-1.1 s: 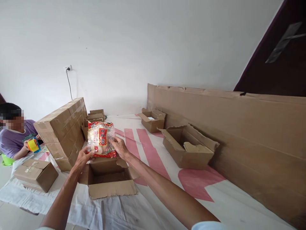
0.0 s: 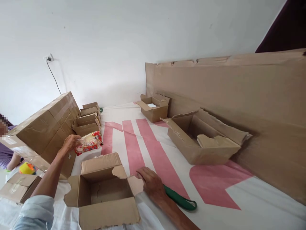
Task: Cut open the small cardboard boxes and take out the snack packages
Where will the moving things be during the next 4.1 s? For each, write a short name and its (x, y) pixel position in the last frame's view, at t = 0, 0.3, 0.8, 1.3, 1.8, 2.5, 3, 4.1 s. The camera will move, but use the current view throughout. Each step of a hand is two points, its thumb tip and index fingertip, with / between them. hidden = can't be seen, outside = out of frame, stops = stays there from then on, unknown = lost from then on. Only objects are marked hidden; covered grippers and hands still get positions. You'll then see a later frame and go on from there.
red and clear snack package: (89, 142) (90, 136) (87, 133) (88, 133) (89, 131) (89, 133) (86, 139) (86, 139)
small cardboard box with rounded flaps: (104, 193) (104, 193) (104, 193) (104, 193) (104, 193) (104, 193) (109, 196) (106, 184)
left hand: (79, 143)/(82, 141) (82, 138)/(83, 133) (89, 141)/(89, 136) (89, 139)/(91, 132) (90, 136)/(92, 130) (87, 142)/(91, 134) (86, 180)/(87, 173) (91, 206)/(99, 192)
right hand: (139, 173)/(137, 176) (139, 171)/(137, 175) (139, 170)/(138, 173) (140, 170)/(138, 175) (141, 172)/(138, 175) (139, 172)/(138, 176) (138, 176)/(139, 179) (166, 191)/(164, 186)

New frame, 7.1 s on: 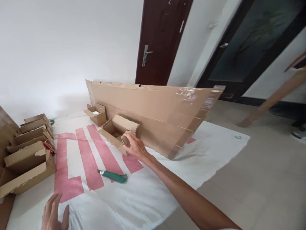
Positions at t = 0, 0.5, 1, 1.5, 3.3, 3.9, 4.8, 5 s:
small cardboard box with a yellow-taped flap: (119, 134) (109, 163) (104, 166) (107, 167) (97, 155) (89, 157) (94, 164) (94, 165)
right hand: (125, 145)/(122, 137) (127, 173)/(123, 163) (128, 183)/(130, 161) (128, 174)/(131, 156) (117, 151)/(123, 164) (110, 163)/(112, 171) unknown

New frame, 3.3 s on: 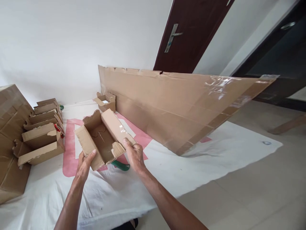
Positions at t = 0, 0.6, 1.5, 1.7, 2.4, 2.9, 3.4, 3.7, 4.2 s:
small cardboard box with a yellow-taped flap: (104, 139) (97, 140) (100, 147) (100, 148) (94, 151) (97, 152) (97, 154) (100, 154) (92, 161)
left hand: (94, 150)/(94, 147) (81, 144)/(82, 145) (104, 179)/(109, 162) (104, 179)/(109, 161) (85, 161)/(84, 152) (87, 162)/(87, 156) (89, 162)/(89, 154) (90, 160)/(87, 151) (102, 164)/(98, 166)
right hand: (125, 138)/(129, 150) (117, 147)/(118, 155) unknown

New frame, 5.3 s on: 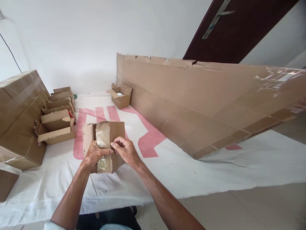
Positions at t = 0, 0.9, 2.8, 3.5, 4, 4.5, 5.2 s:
small cardboard box with a yellow-taped flap: (104, 146) (106, 145) (104, 143) (101, 130) (100, 133) (132, 120) (136, 124)
left hand: (117, 152)/(111, 148) (114, 146)/(113, 150) (120, 145)/(119, 144) (114, 138)/(113, 132) (120, 146)/(119, 138) (100, 153)/(101, 146) (92, 169)/(93, 163)
right hand: (110, 144)/(115, 148) (113, 142)/(117, 146) (119, 153)/(121, 138) (107, 154)/(121, 135) unknown

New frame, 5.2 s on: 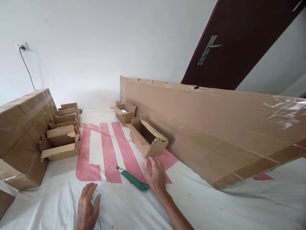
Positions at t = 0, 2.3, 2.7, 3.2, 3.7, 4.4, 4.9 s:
small cardboard box with a clear tape patch: hidden (36, 219) (37, 217) (44, 214) (75, 209) (80, 205) (80, 207)
green utility knife: (133, 180) (114, 187) (114, 186) (113, 184) (114, 182) (97, 189) (83, 203)
left hand: (96, 194)/(98, 185) outside (26, 222)/(16, 219) (36, 219)/(23, 213) (49, 210)/(48, 201) (56, 210)/(54, 199) (60, 213)/(59, 196)
right hand: (142, 164)/(147, 159) (120, 186)/(121, 182) (119, 185)/(122, 182) (118, 183)/(120, 181) (116, 181)/(119, 180) (105, 186)/(105, 188) (100, 193)/(98, 193)

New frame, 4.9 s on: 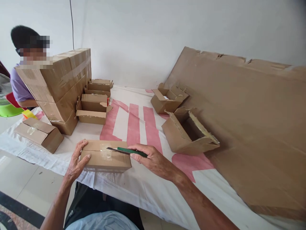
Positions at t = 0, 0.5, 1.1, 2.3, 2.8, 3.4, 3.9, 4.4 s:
small cardboard box with a clear tape patch: (106, 156) (106, 156) (105, 156) (106, 156) (105, 156) (110, 155) (117, 155) (116, 159)
green utility knife: (128, 151) (118, 150) (116, 150) (126, 150) (153, 146) (165, 157) stops
left hand: (89, 154)/(88, 143) (90, 156)/(85, 141) (91, 157)/(86, 142) (94, 161)/(89, 145) (84, 151)/(86, 151) (87, 158)/(91, 143) (96, 169)/(95, 137) (99, 178)/(95, 135)
right hand: (130, 153)/(125, 152) (121, 151)/(115, 151) (121, 151)/(114, 152) (132, 149)/(131, 154) (156, 150)/(152, 145) (145, 155)/(140, 148) (137, 156)/(131, 141) (128, 164)/(131, 137)

